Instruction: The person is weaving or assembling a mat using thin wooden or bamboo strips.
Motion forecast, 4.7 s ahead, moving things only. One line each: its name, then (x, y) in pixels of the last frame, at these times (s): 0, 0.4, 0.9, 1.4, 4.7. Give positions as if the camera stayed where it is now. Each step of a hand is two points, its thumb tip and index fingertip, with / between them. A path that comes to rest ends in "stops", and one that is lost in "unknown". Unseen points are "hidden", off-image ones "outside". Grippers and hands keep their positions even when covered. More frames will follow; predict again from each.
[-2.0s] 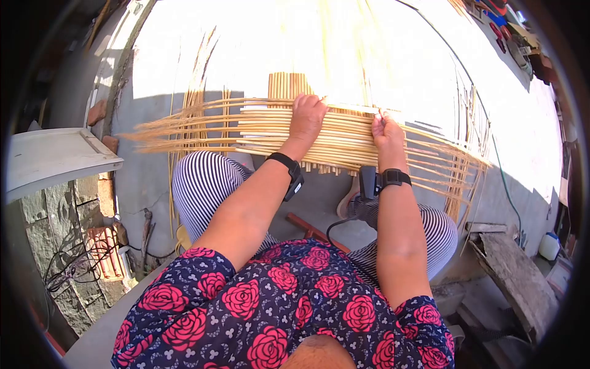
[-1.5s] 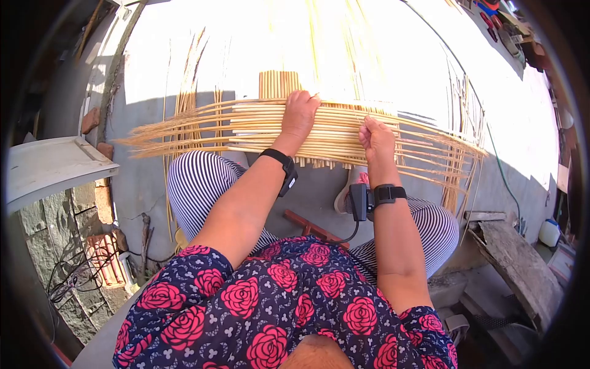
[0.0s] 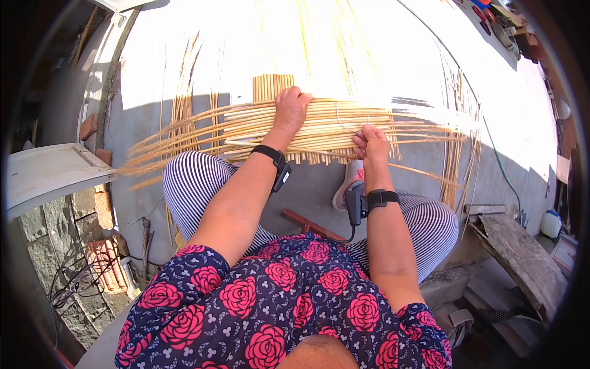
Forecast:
needle with thin thread: (345, 124) (346, 124) (354, 124) (360, 120) hidden

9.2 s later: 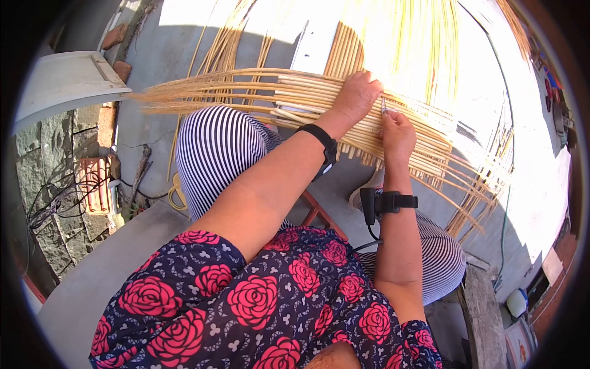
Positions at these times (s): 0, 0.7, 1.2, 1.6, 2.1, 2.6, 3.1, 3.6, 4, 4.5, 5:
needle with thin thread: (383, 107) (383, 107) (384, 105) (385, 105) (386, 102) (387, 104) (386, 104) (387, 95) (405, 114) (400, 113) (415, 68)
right hand: (385, 114)/(383, 117) (384, 114)/(386, 115) (384, 112)/(386, 119) (384, 110)/(386, 118) (383, 106)/(386, 114) (387, 107)/(386, 113) (389, 103)/(386, 106) (391, 92)/(388, 96) (410, 98)/(413, 104) (390, 84)/(394, 88) (438, 11)/(430, 16)

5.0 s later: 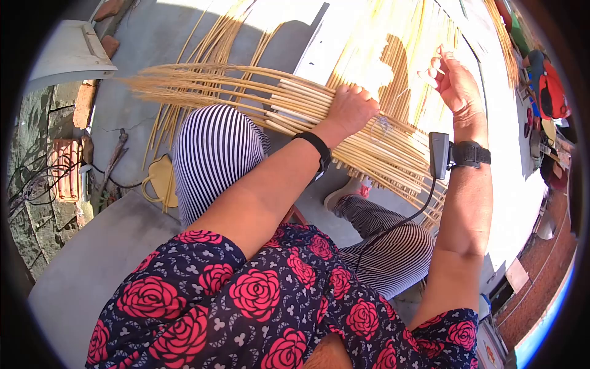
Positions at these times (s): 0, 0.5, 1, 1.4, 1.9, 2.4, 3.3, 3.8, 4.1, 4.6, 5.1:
needle with thin thread: (410, 95) (446, 88) (391, 107) (388, 112) (400, 96) (409, 86) (411, 86) (410, 86) (410, 88) (411, 88) (385, 108)
left hand: (373, 111)/(369, 112) (374, 111)/(371, 113) (378, 112)/(372, 111) (379, 114)/(372, 111) (379, 113)/(375, 110) (374, 111)/(380, 112) (373, 112)/(377, 113) (370, 113)/(377, 114) (371, 114)/(379, 111) (383, 146)/(383, 115) (372, 144)/(373, 111)

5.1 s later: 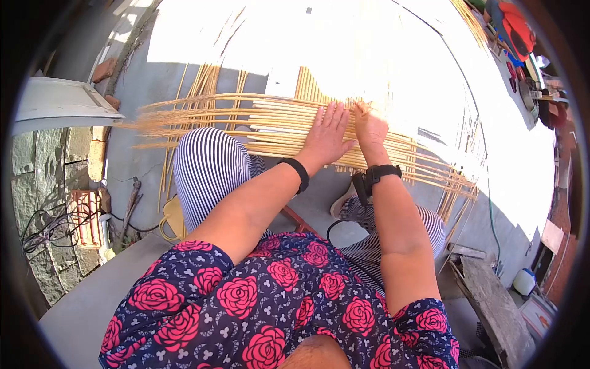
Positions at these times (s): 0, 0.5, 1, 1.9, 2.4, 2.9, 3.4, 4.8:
mat of thin reed strips: (330, 134) (333, 132) (338, 135) (341, 134) (339, 133) (320, 125) (330, 132) (330, 132)
left hand: (354, 141)/(346, 110) (348, 136)/(346, 109) (360, 138)/(358, 112) (371, 144)/(364, 115) (368, 145)/(362, 115) (351, 135)/(343, 105) (353, 136)/(347, 107) (352, 136)/(348, 108)
right hand: (356, 106)/(358, 105) (351, 118)/(353, 113) (363, 118)/(366, 114) (407, 102)/(409, 102) (375, 93)/(377, 93) (355, 88)/(357, 87) (359, 106)/(360, 103) (353, 114)/(354, 109)

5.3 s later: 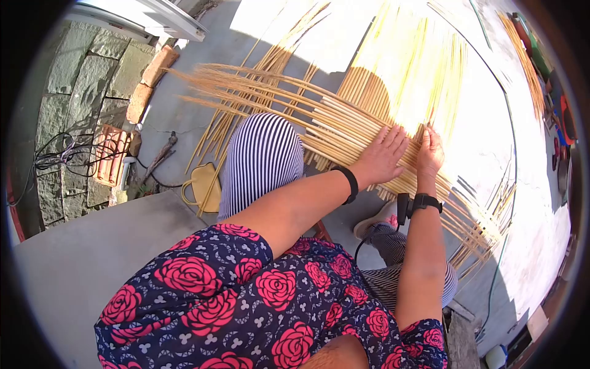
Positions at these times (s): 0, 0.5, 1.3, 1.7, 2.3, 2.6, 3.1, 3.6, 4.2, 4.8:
right hand: (427, 132)/(427, 129) (432, 132)/(431, 130) (427, 135)/(431, 129) (430, 134)/(432, 130) (431, 135)/(432, 130) (432, 135)/(432, 130) (418, 145)/(418, 143) stops

